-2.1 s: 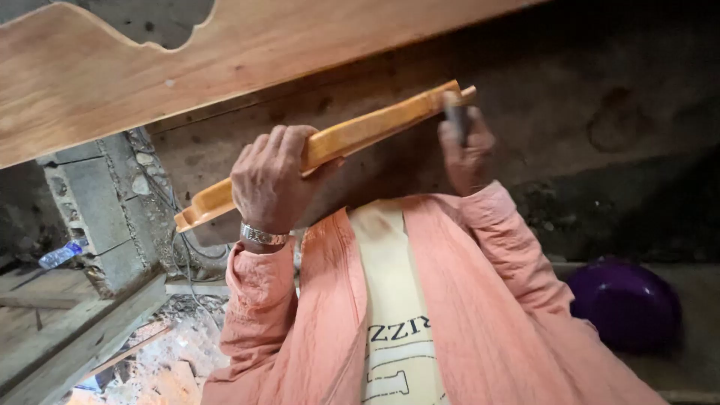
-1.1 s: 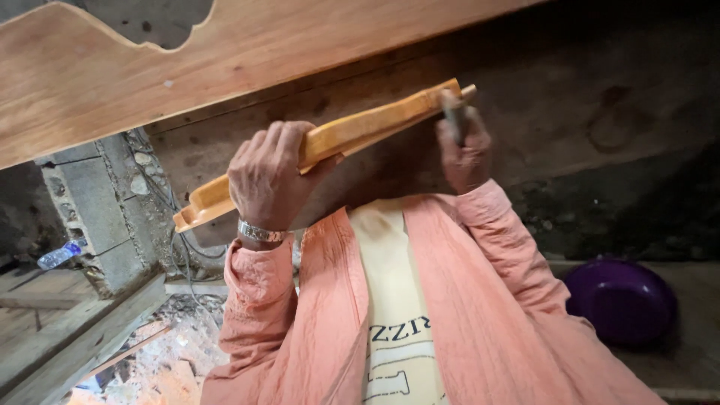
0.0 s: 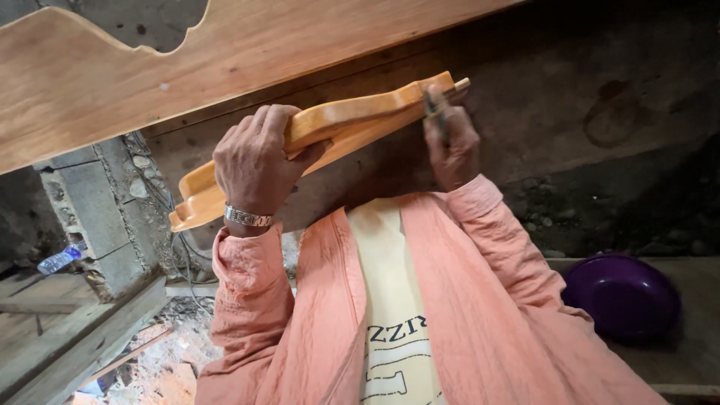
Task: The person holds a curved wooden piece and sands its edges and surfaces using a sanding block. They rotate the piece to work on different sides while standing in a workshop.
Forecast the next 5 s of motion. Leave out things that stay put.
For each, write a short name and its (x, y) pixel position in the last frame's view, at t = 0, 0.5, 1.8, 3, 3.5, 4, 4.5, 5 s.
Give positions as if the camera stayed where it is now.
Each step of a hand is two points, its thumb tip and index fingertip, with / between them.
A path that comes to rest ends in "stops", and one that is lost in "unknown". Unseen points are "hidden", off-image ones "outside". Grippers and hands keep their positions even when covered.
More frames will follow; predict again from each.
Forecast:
curved varnished wooden piece: (319, 135) (316, 135) (316, 133) (350, 130) (360, 134) (364, 146) (360, 154) (337, 170)
folded gray sandpaper: (436, 113) (443, 110) (445, 107) (436, 157) (541, 211) (580, 206) (499, 125) (440, 119)
left hand: (328, 143)/(297, 116) (328, 146)/(298, 118) (328, 146)/(299, 117) (331, 146)/(307, 116) (327, 144)/(299, 118) (339, 162)/(316, 141) (349, 164)/(325, 153) (352, 177)/(317, 158)
right hand: (430, 120)/(432, 96) (432, 114)/(431, 95) (434, 117)/(438, 98) (421, 163)/(431, 152) (548, 209)/(538, 209) (572, 197)/(582, 203) (490, 128)/(494, 107) (444, 136)/(443, 117)

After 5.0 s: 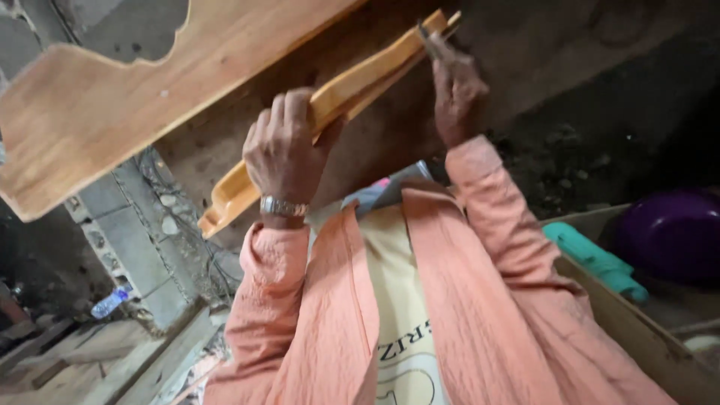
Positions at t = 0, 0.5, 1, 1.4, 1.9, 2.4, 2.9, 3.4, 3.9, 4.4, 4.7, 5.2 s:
curved varnished wooden piece: (333, 110) (315, 119) (319, 119) (317, 110) (312, 122) (309, 130) (309, 124) (308, 128) (299, 137) (316, 149) stops
folded gray sandpaper: (432, 44) (424, 39) (438, 45) (431, 39) (450, 41) (445, 51) (446, 36) (433, 42) (485, 11) (440, 37) (445, 35) (449, 18)
left hand: (349, 113)/(310, 102) (347, 117)/(308, 112) (350, 111)/(307, 109) (356, 97)/(311, 97) (349, 118)/(311, 102) (353, 105)/(308, 106) (357, 110)/(310, 103) (321, 145)/(286, 123) (321, 148)/(284, 132) (341, 177)/(312, 154) (342, 181)/(314, 156) (343, 180)/(314, 164)
right hand: (440, 62)/(435, 41) (434, 66)/(434, 41) (450, 56)/(443, 33) (443, 52)/(437, 25) (467, 61)/(455, 52) (450, 67)/(446, 46) (426, 59)/(423, 37) (434, 55)/(437, 39) (489, 32)/(499, 25) (443, 48)/(450, 51) (441, 45)/(446, 46) (467, 28)/(466, 17)

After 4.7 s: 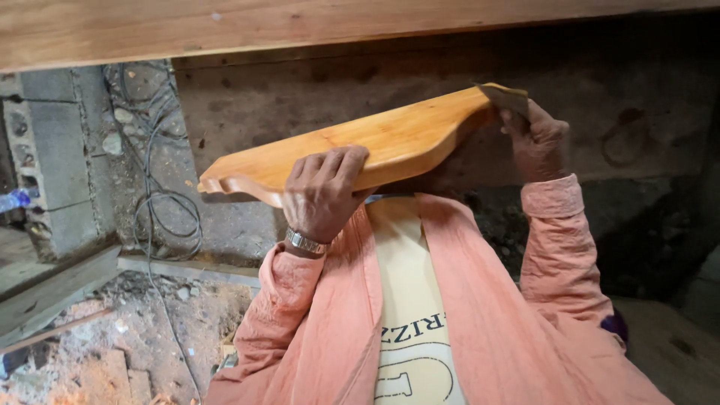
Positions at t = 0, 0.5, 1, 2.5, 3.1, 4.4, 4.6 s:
curved varnished wooden piece: (366, 144) (365, 145) (365, 145) (354, 125) (363, 108) (375, 99) (376, 98)
folded gray sandpaper: (505, 99) (510, 86) (511, 75) (503, 65) (502, 88) (488, 81) (497, 93)
left hand: (373, 184)/(366, 153) (377, 184)/(364, 160) (391, 185)/(362, 158) (386, 133)/(346, 115) (377, 109)/(339, 86) (375, 87)/(330, 66) (372, 87)/(330, 64)
right hand: (499, 106)/(501, 108) (522, 101)/(523, 92) (520, 91)/(519, 84) (508, 84)/(513, 92) (493, 110)/(507, 90) (486, 104)/(495, 79) (503, 107)/(509, 84)

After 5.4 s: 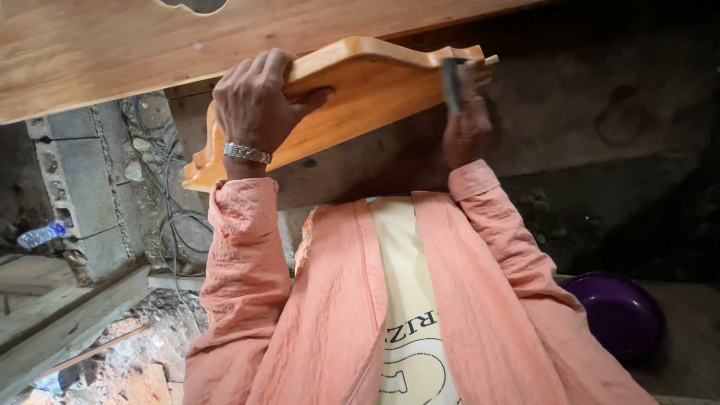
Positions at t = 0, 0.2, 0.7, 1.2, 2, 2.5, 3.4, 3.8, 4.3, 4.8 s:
curved varnished wooden piece: (342, 101) (345, 100) (345, 103) (340, 108) (340, 113) (332, 115) (324, 118) (325, 118) (322, 113) (321, 112)
folded gray sandpaper: (452, 84) (472, 70) (454, 74) (472, 56) (443, 69) (467, 76) (431, 99) (432, 77) (411, 77) (424, 79)
left hand: (337, 89)/(289, 74) (336, 88)/(289, 74) (337, 96)/(291, 82) (338, 99)/(297, 89) (344, 109)/(300, 100) (342, 113)/(298, 101) (338, 113)/(300, 98) (340, 112)/(298, 97) (340, 106)/(296, 92) (340, 106)/(296, 92)
right hand: (464, 104)/(461, 74) (479, 87)/(483, 63) (456, 95)/(458, 70) (466, 78)/(452, 90) (439, 92)/(426, 106) (464, 93)/(467, 76) (452, 117)/(443, 85) (449, 99)/(444, 73) (425, 95)/(421, 68) (429, 94)/(428, 71)

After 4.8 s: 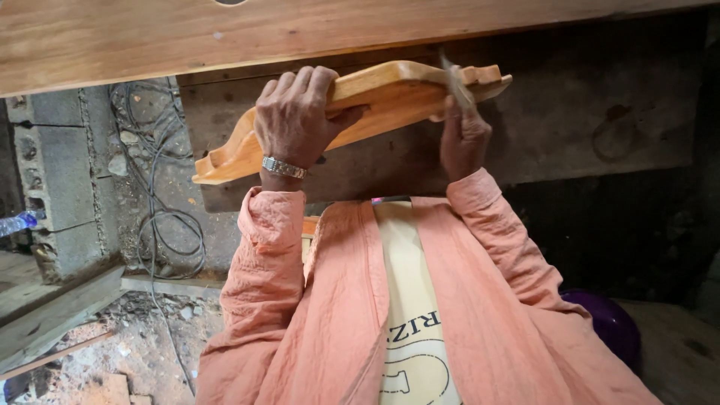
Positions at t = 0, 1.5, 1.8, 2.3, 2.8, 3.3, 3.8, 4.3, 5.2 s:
curved varnished wooden piece: (351, 108) (360, 148) (358, 154) (359, 154) (357, 149) (359, 146) (363, 133) (363, 127) (370, 123)
folded gray sandpaper: (456, 83) (448, 119) (444, 128) (456, 116) (528, 104) stops
left hand: (370, 103)/(329, 86) (380, 176)/(355, 152) (375, 188)/(363, 164) (379, 192)/(367, 166) (375, 180)/(362, 155) (375, 162)/(356, 139) (372, 142)/(352, 123) (384, 138)/(348, 121) (385, 134)/(344, 122)
right hand: (452, 100)/(452, 79) (448, 133)/(443, 119) (469, 137)/(468, 130) (507, 115)/(508, 121) (517, 134)/(535, 101) (431, 161)/(423, 97) (417, 130)/(413, 74) (456, 105)/(451, 66) (455, 114)/(464, 75)

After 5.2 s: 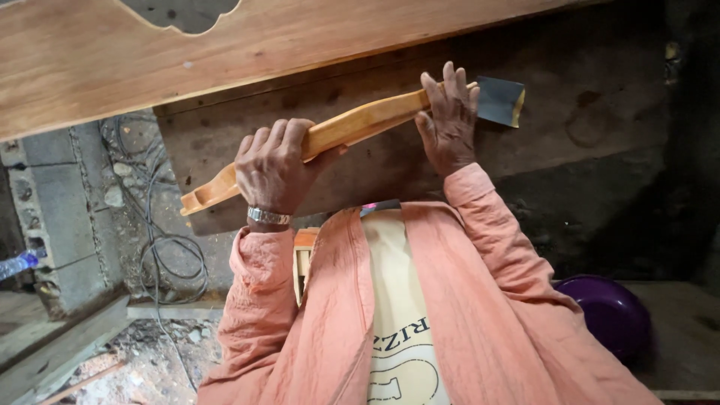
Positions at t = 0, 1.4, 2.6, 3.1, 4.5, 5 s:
curved varnished wooden piece: (332, 135) (313, 147) (299, 154) (306, 152) (283, 193) (275, 187)
folded gray sandpaper: (499, 101) (499, 101) (499, 101) (499, 101) (478, 111) (518, 94)
left hand: (348, 144)/(307, 137) (242, 200)/(216, 172) (235, 199)/(204, 182) (234, 196)/(167, 203) (237, 214)/(224, 212) (247, 203)/(232, 200)
right hand: (421, 117)/(426, 78) (414, 99)/(394, 98) (413, 82)/(403, 91) (346, 151)/(311, 111) (426, 120)/(435, 79) (491, 101)/(515, 74)

